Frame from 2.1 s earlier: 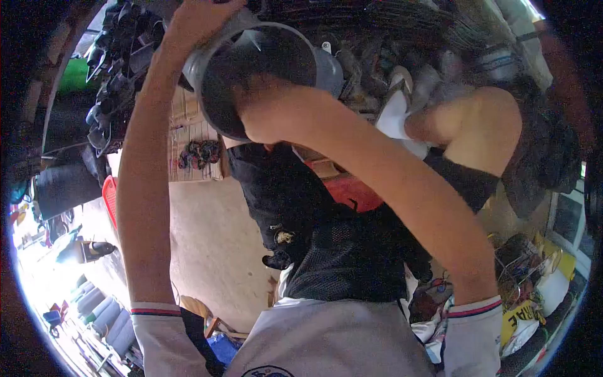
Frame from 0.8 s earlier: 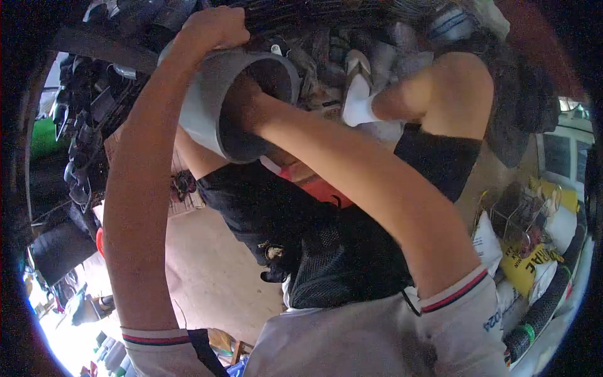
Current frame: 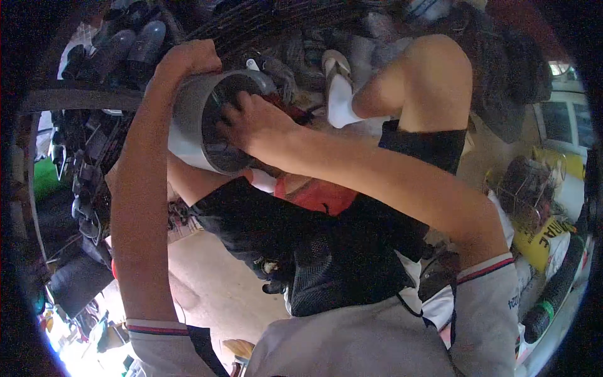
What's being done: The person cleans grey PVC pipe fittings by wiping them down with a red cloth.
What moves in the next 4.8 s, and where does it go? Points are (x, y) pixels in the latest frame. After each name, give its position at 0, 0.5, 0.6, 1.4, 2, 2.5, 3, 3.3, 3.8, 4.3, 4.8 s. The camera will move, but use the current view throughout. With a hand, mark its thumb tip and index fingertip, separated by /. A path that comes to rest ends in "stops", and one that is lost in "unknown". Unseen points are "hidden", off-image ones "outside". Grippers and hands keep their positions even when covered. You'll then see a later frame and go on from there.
grey PVC elbow fitting: (209, 115) (177, 132) (174, 138) (154, 185) (110, 253) (182, 267) (188, 279) (135, 240) (137, 220) (133, 203) (170, 175)
red cloth with dark trim: (220, 121) (230, 150) (233, 157) (270, 248) (221, 225) hidden hidden hidden (245, 254) (251, 235) (258, 215)
left hand: (215, 68)/(211, 60) (138, 68)/(128, 81) (117, 93)/(115, 105) (100, 204)/(118, 208) (168, 202)/(148, 208) (184, 256)/(144, 245) (174, 256)/(177, 271) (120, 188)/(119, 200) (129, 201)/(131, 220) (125, 184)/(128, 203) (168, 98)/(156, 108)
right hand: (238, 139)/(225, 126) (159, 153)/(157, 133) (150, 153)/(148, 135) (247, 212)/(224, 215) (225, 224)/(209, 218) (271, 262)/(251, 256) (276, 251)/(264, 240) (225, 213)/(203, 198) (228, 205)/(210, 219) (220, 242)/(214, 231) (254, 154)/(242, 153)

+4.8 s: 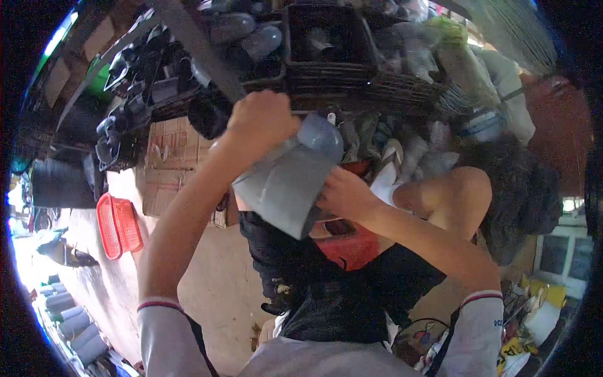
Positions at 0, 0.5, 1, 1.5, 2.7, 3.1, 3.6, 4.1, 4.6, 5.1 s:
grey PVC elbow fitting: (278, 179) (281, 183) (178, 182) (180, 173) (171, 159) stops
red cloth with dark trim: (311, 242) (324, 230) (407, 145) (379, 146) (387, 129) (375, 130) (377, 127) (365, 129) (377, 123) (377, 107)
left hand: (292, 118)/(273, 116) (292, 114)/(276, 117) (150, 208)/(159, 198) (170, 188)/(171, 185) (349, 126)/(349, 118) (371, 132)/(367, 110) (365, 123)/(350, 104) (359, 132)/(358, 113) (350, 129)/(350, 129) (316, 102)/(322, 102)
right hand: (323, 197)/(312, 191) (318, 233)/(309, 212) (403, 133)/(403, 118) (376, 143)/(377, 129) (397, 122)/(398, 104) (380, 123)/(369, 102) (376, 109)/(377, 93) (362, 124)/(364, 91) (417, 100)/(416, 94) (428, 96)/(419, 98)

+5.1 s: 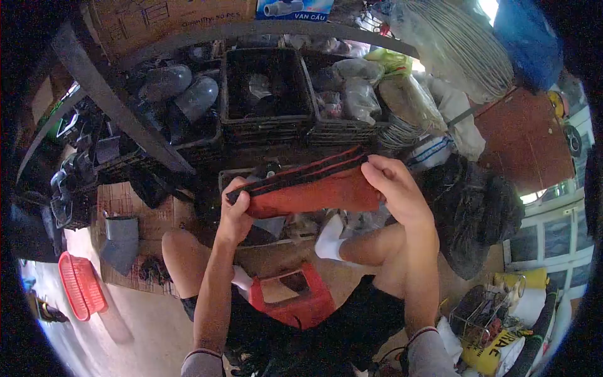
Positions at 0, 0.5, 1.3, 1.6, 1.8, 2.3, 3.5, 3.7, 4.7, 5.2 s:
red cloth with dark trim: (309, 189) (301, 190) (309, 208) (313, 195) (295, 208) (296, 183) (301, 189) (302, 196) (289, 186) (300, 200)
left hand: (245, 189)/(253, 185) (248, 176)/(249, 174) (272, 219)/(260, 205) (263, 210)/(265, 196) (256, 200)/(252, 183) (249, 200)/(238, 172) (244, 182)/(261, 182) (256, 187)/(266, 185) (270, 187)/(278, 183) (277, 191)/(287, 184)
right hand: (365, 171)/(356, 171) (347, 161)/(342, 154) (337, 183)/(334, 185) (342, 175)/(336, 171) (338, 188)/(329, 175) (353, 181)/(341, 169) (356, 157)/(338, 160) (346, 162)/(333, 167) (283, 201)/(283, 187) (311, 183)/(312, 178)

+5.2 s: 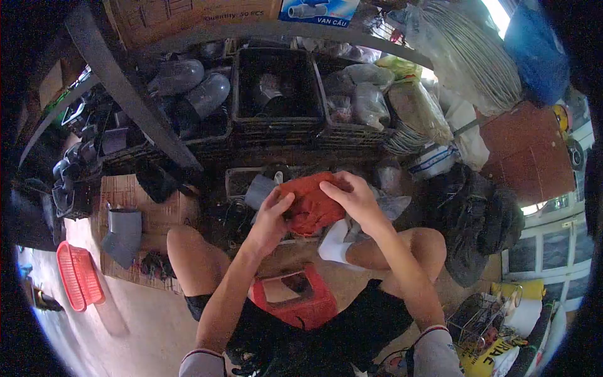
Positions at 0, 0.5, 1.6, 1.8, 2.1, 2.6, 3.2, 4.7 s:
red cloth with dark trim: (313, 202) (308, 223) (298, 203) (303, 204) (302, 198) (321, 208) (323, 201) (324, 198)
left hand: (291, 192)/(299, 185) (294, 199)/(297, 195) (267, 186)/(293, 182) (275, 191)/(295, 181) (289, 202)/(301, 182) (286, 209)/(285, 201) (281, 198)/(282, 194) (265, 186)/(265, 180)
right hand: (324, 186)/(325, 181) (307, 216)/(312, 197) (294, 234)/(293, 186) (296, 232)/(302, 177) (297, 218)/(304, 176) (361, 169)/(343, 179) (359, 175)/(348, 180) (366, 172)/(352, 176)

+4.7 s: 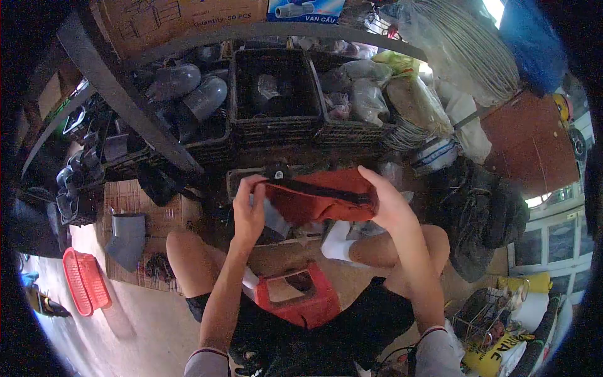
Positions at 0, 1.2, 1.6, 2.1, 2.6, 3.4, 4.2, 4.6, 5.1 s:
red cloth with dark trim: (320, 195) (201, 163) (95, 191) (62, 211) (106, 220) (256, 200) (292, 226) (291, 225) (279, 225)
left hand: (262, 185)/(261, 179) (184, 66)/(188, 56) unknown
right hand: (362, 168)/(348, 172) (268, 195)/(261, 167) (232, 241)/(230, 208) (199, 235)/(212, 204) (217, 201)/(224, 188) (344, 160)/(343, 158) (296, 200)/(297, 200) (295, 203)/(297, 199) (290, 237)/(277, 205)

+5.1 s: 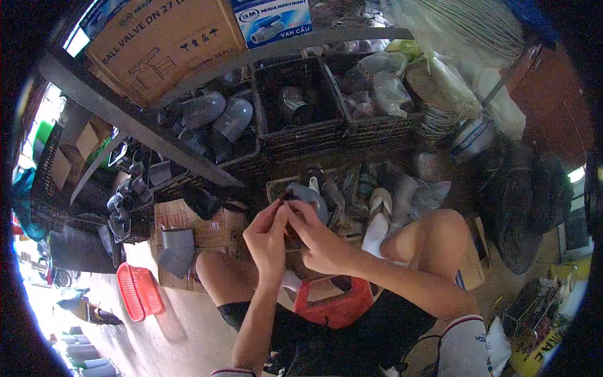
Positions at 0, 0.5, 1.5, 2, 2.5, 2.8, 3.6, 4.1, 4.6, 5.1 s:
red cloth with dark trim: (290, 226) (260, 238) (269, 223) (280, 217) (283, 235) (287, 215) (298, 213) (312, 218) (313, 210) (311, 209)
left hand: (282, 208)/(280, 201) (217, 226)/(222, 214) (224, 230)/(227, 226) (211, 221)/(216, 218) (242, 196)/(246, 195) (242, 192)/(250, 191) (253, 193)/(258, 188) (280, 214)/(272, 192) (282, 211)/(273, 189) (282, 218)/(276, 191)
right hand: (302, 237)/(285, 209) (295, 221)/(294, 214) (314, 216)/(319, 207) (322, 195)/(322, 190) (316, 219)/(311, 215) (329, 211)/(327, 209) (328, 194)/(321, 189) (341, 203)/(333, 193) (345, 201)/(335, 185) (347, 197)/(336, 184)

